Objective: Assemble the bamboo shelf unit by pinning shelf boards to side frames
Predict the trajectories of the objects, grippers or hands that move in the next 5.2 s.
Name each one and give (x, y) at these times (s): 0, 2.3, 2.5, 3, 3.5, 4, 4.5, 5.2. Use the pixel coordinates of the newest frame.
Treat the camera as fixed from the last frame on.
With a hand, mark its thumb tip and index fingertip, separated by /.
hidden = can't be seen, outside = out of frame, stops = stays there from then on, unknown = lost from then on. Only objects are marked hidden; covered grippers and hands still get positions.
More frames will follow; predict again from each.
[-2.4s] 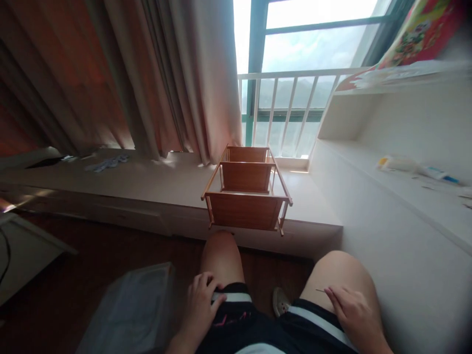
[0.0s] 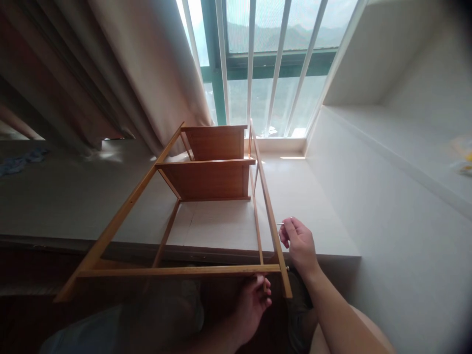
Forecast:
silver hex key: (281, 224) (296, 267) (301, 277) outside outside (315, 331) (310, 299) (297, 269)
left hand: (262, 279)/(264, 279) outside outside outside outside outside outside (287, 295)/(283, 250)
right hand: (285, 220)/(282, 231) (312, 269)/(293, 266) (314, 276)/(297, 274) (339, 335)/outside outside (326, 334)/(318, 337) (332, 308)/(311, 305) (305, 272)/(292, 272)

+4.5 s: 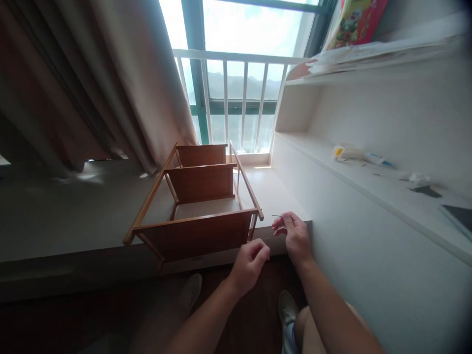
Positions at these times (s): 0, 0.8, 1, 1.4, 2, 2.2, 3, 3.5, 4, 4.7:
silver hex key: (278, 216) (271, 209) stops
left hand: (271, 248)/(267, 261) (268, 219)/(263, 201) (261, 217)/(260, 203) (261, 217)/(259, 204) (262, 216)/(260, 202) (262, 216)/(260, 202) (261, 215)/(260, 201) (262, 215)/(259, 201) (262, 216)/(260, 202) (262, 216)/(261, 206)
right hand: (286, 213)/(279, 221) (275, 209)/(269, 210) (277, 209)/(271, 210) (274, 208)/(267, 211) (273, 208)/(268, 212) (273, 207)/(269, 217) (273, 207)/(270, 214) (272, 205)/(270, 215) (278, 199)/(277, 216) (274, 205)/(270, 212)

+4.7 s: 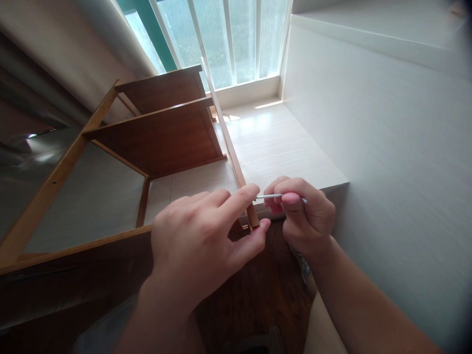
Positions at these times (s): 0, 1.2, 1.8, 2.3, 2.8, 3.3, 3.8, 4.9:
right hand: (287, 195)/(276, 208) (284, 197)/(278, 211) (283, 198)/(278, 211) (289, 191)/(289, 218) (284, 198)/(279, 214) (286, 197)/(281, 220) stops

